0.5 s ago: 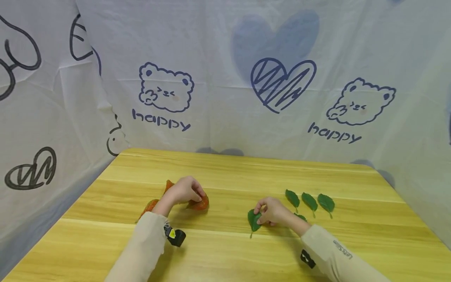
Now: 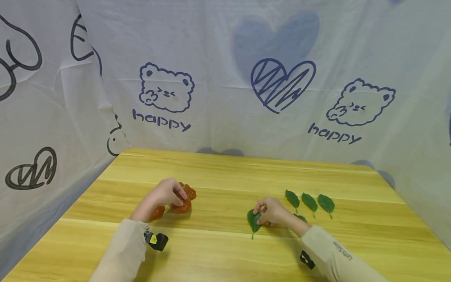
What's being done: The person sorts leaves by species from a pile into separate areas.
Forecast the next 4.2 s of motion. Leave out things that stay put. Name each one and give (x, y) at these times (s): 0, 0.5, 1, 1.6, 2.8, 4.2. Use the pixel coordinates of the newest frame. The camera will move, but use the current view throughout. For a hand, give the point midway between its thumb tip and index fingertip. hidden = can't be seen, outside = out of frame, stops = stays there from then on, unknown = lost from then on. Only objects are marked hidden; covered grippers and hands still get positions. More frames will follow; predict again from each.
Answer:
red-orange leaf: (181, 207) (172, 215) stops
green leaf: (254, 220) (254, 220) (254, 220) (262, 216) (310, 217) (321, 229)
left hand: (186, 199) (177, 207) (174, 208) stops
right hand: (253, 215) (253, 215) (253, 215) (261, 206) (305, 208) (317, 219)

